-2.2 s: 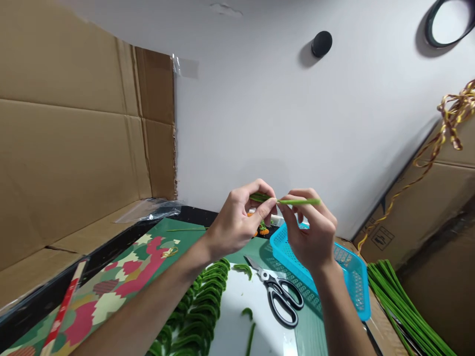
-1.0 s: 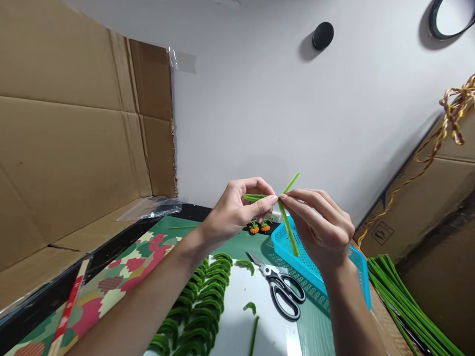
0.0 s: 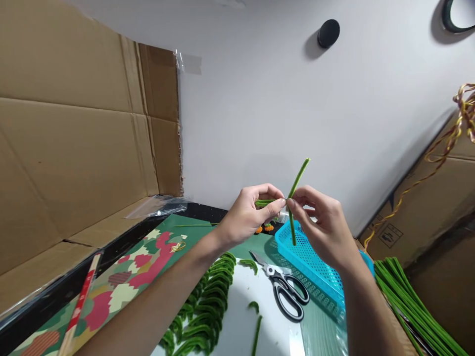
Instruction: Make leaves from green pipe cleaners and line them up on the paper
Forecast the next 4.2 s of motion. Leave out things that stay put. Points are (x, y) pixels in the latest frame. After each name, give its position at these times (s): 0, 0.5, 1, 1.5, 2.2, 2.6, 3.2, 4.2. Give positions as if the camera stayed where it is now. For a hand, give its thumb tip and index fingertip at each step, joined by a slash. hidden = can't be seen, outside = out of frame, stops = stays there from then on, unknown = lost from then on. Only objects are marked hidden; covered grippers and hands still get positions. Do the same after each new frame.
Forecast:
green pipe cleaner: (287, 202) (298, 195) (300, 200) (291, 194) (295, 187) (287, 190) (284, 197) (291, 195)
left hand: (291, 200)/(284, 206) (285, 188)/(276, 201) (276, 197)/(273, 208) (274, 179)/(272, 185) (290, 208)/(284, 200) (282, 193)/(278, 199) (284, 196)/(280, 204) (293, 200)/(293, 211)
right hand: (288, 203)/(293, 214) (300, 195)/(301, 207) (299, 192)/(304, 213) (292, 193)/(290, 200) (301, 183)/(297, 187) (288, 192)/(287, 199) (272, 206)/(273, 219) (291, 192)/(294, 205)

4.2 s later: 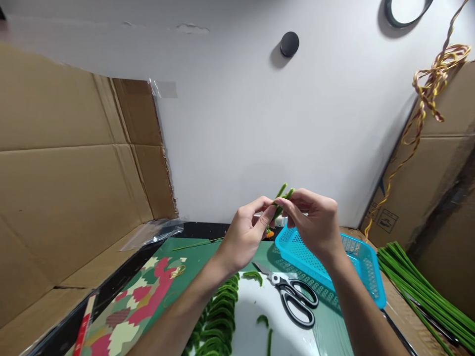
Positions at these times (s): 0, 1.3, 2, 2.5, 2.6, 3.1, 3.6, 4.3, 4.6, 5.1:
green pipe cleaner: (279, 202) (272, 207) (268, 204) (270, 204) (270, 204) (264, 206) (266, 214) (266, 212) (263, 209) (267, 206)
left hand: (280, 207)/(284, 216) (276, 204)/(277, 211) (273, 201)/(270, 210) (274, 201)/(270, 210) (274, 202)/(269, 212) (276, 204)/(273, 214) (278, 216)/(274, 227) (284, 218)/(277, 231) (276, 208)/(272, 222) (273, 206)/(268, 225)
right hand: (277, 199)/(283, 211) (277, 201)/(266, 201) (274, 204)/(273, 188) (277, 204)/(279, 194) (277, 204)/(278, 195) (277, 204)/(273, 203) (277, 209)/(272, 222) (288, 203)/(268, 195) (284, 206)/(273, 208) (279, 209)/(269, 207)

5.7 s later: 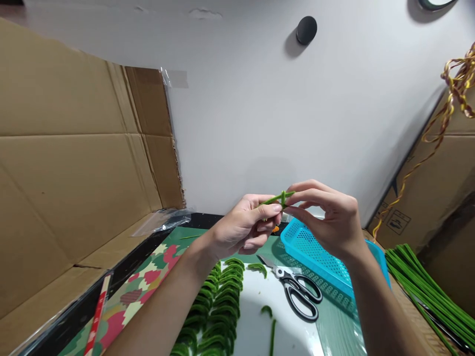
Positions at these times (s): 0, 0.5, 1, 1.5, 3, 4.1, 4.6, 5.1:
green pipe cleaner: (277, 200) (276, 200) (277, 200) (267, 194) (274, 199) (273, 202) (275, 197) (271, 203)
left hand: (285, 204)/(278, 223) (286, 208)/(275, 222) (284, 209)/(270, 222) (282, 203)/(275, 216) (284, 200)/(283, 211) (295, 207)/(278, 225) (286, 190)/(283, 213) (296, 201)/(293, 208)
right hand: (287, 207)/(284, 207) (285, 209)/(286, 209) (284, 211)/(284, 212) (297, 196)/(285, 185) (285, 192)/(285, 212) (291, 187)/(301, 223) (293, 192)/(301, 220) (291, 194)/(299, 223)

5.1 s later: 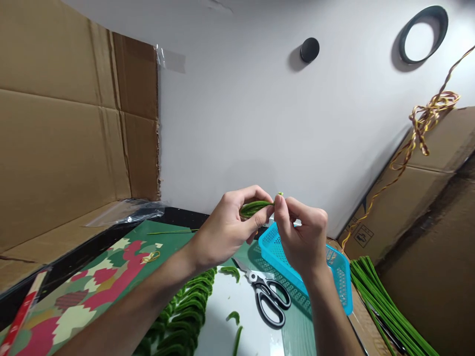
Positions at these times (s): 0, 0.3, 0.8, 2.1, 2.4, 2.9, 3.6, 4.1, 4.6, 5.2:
green pipe cleaner: (257, 207) (255, 208) (253, 202) (252, 221) (248, 211) (261, 205) (263, 221) (262, 213) (269, 218) (267, 216)
left hand: (282, 208)/(277, 214) (279, 208)/(277, 216) (273, 204)/(264, 212) (264, 223)/(260, 233) (267, 213)/(263, 218) (273, 202)/(266, 220) (273, 220)/(272, 230) (282, 209)/(273, 228) (277, 216)/(280, 223) (284, 205)/(272, 222)
right hand: (277, 200)/(281, 230) (272, 198)/(276, 236) (272, 215)/(272, 193) (267, 206)/(277, 230) (266, 206)/(274, 226) (277, 206)/(273, 212) (273, 211)/(283, 228) (274, 210)/(280, 221) (282, 207)/(294, 226) (280, 202)/(282, 218)

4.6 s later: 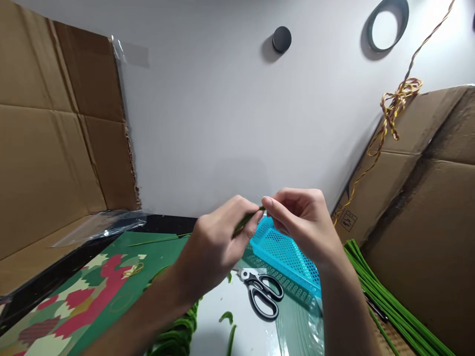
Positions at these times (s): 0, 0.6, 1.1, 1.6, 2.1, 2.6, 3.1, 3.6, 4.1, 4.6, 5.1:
green pipe cleaner: (247, 219) (245, 217) (232, 217) (230, 221) (235, 210) (226, 225) (235, 215) (239, 219) (252, 208) (258, 201) (263, 203)
left hand: (256, 215)/(259, 222) (262, 204)/(251, 222) (250, 211)/(257, 223) (260, 218)/(253, 228) (250, 212)/(253, 214) (249, 197)/(233, 229) (250, 193)/(234, 223) (251, 221)/(247, 231) (257, 216)/(262, 213) (263, 213)/(262, 236) (271, 216)/(268, 237)
right hand: (258, 206)/(274, 223) (257, 200)/(261, 217) (263, 208)/(263, 226) (260, 212)/(261, 228) (260, 198)/(265, 219) (249, 211)/(248, 225) (254, 200)/(257, 215) (251, 210)/(256, 222) (266, 194)/(270, 210) (264, 190)/(269, 214) (262, 193)/(266, 217)

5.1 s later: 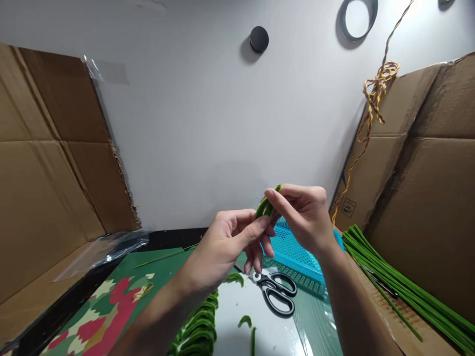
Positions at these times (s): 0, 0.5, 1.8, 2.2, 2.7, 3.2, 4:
green pipe cleaner: (266, 205) (267, 204) (254, 202) (254, 209) (249, 202) (247, 201) (252, 208)
left hand: (275, 217)/(274, 237) (271, 214)/(269, 241) (260, 214)/(251, 242) (258, 221)/(235, 246) (251, 207)/(246, 229) (255, 204)/(255, 207) (257, 208)/(254, 214)
right hand: (263, 196)/(271, 218) (261, 194)/(262, 208) (254, 197)/(250, 187) (262, 197)/(252, 205) (259, 202)/(253, 199) (255, 202)/(245, 201) (258, 207)/(257, 218)

